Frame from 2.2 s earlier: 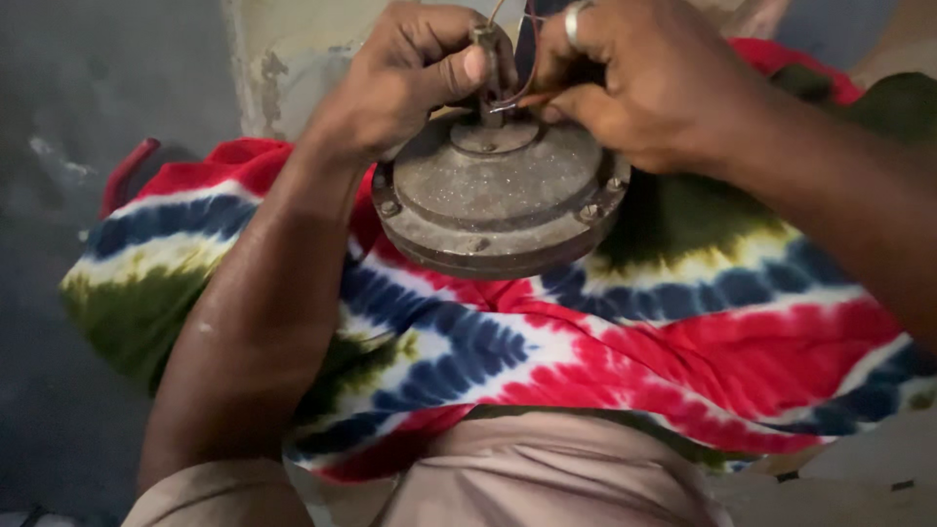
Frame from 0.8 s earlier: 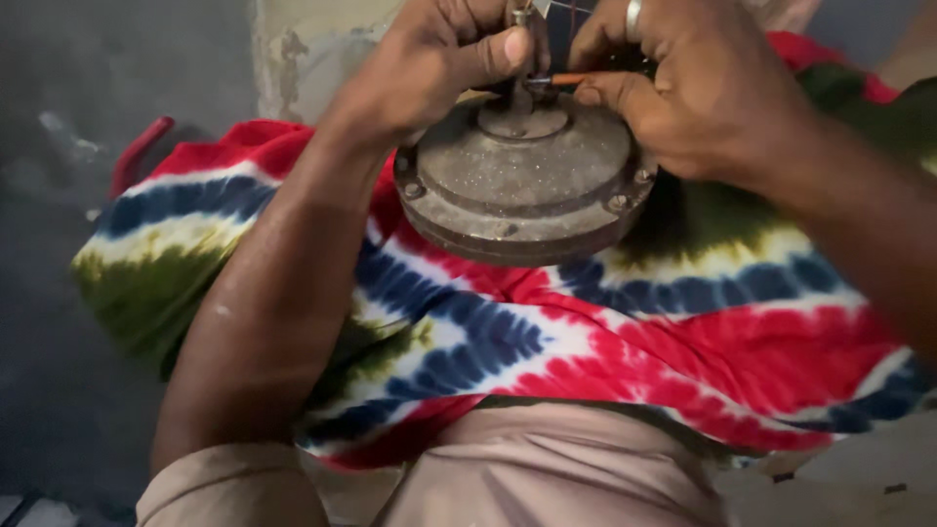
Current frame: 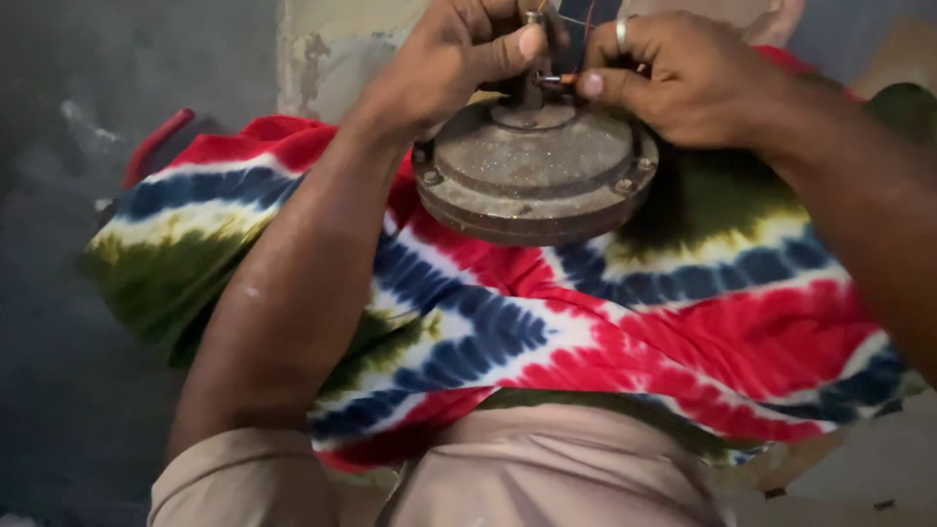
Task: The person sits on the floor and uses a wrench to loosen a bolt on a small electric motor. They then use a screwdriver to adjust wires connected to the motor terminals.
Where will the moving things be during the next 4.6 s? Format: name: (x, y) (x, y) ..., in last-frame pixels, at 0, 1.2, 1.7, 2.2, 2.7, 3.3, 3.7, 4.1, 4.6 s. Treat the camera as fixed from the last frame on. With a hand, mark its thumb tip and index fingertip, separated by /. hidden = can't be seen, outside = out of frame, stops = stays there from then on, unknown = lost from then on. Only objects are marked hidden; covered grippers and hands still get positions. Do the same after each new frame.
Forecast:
small orange tester screwdriver: (568, 79) (562, 73) (561, 43) (563, 63) (572, 67) (562, 59) (569, 73) (565, 69) (603, 61)
left hand: (539, 43)/(550, 50) (520, 21)/(527, 49) (529, 25)/(527, 43) (530, 25)/(533, 41) (530, 17)/(532, 37) outside/(536, 27) (536, 7)/(535, 32) (540, 14)/(535, 44) (539, 11)/(527, 43)
right hand: (583, 94)/(592, 92) (611, 75)/(601, 61) (526, 91)/(566, 69) (537, 109)/(570, 90) (541, 104)/(574, 87) (542, 100)/(575, 77) (538, 106)/(570, 80) (533, 109)/(567, 85) (557, 89)/(580, 73)

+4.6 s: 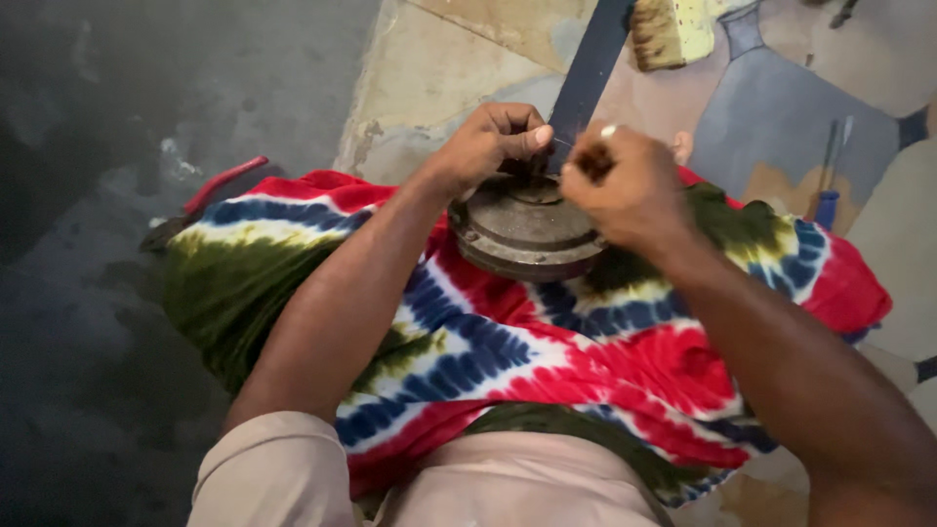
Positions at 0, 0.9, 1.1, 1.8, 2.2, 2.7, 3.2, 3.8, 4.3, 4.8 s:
round metal fan motor: (529, 224) (533, 209) (536, 201) (529, 104) (519, 92) (512, 93) (525, 86) (521, 79) (563, 92) (553, 96)
small orange tester screwdriver: (591, 161) (627, 167) (621, 167) hidden hidden hidden (671, 5) hidden hidden hidden
left hand: (551, 131)/(540, 151) (545, 130)/(546, 148) (541, 134)/(535, 140) (475, 38)/(479, 62) (505, 52)/(476, 36) (524, 78)/(483, 40) (496, 88)/(504, 59) (495, 121)/(506, 83) (423, 57)/(393, 22) (448, 50)/(422, 37)
right hand: (563, 173)/(576, 168) (607, 166)/(623, 190) (603, 173)/(618, 202) (615, 44)/(617, 77) (604, 43)/(595, 70) (591, 54)/(585, 72) (644, 40)/(639, 37) (596, 133)/(600, 110) (578, 85)/(592, 74) (588, 92)/(587, 80)

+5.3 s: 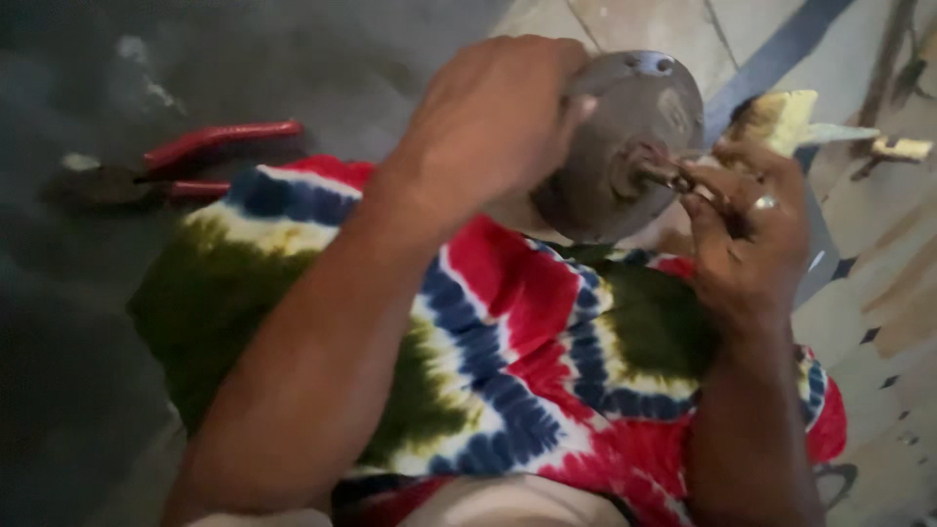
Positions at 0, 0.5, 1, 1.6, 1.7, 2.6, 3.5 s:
round metal fan motor: (618, 149) (591, 129) (602, 122) (610, 117) stops
small orange tester screwdriver: hidden hidden (684, 172) outside outside (823, 294) (823, 294)
cream cylindrical capacitor: (902, 149) (902, 149) (902, 149) (902, 149) (902, 149) (902, 149) outside
left hand: (586, 110)/(578, 79) (605, 201)/(666, 115) (636, 203)/(667, 165) (628, 157)/(628, 134) (620, 168)/(623, 146) (633, 203)/(641, 178) (695, 222)/(699, 157)
right hand: (699, 204)/(703, 171) (674, 218)/(689, 168) (645, 210)/(657, 169) outside (934, 299)/(929, 270) outside outside

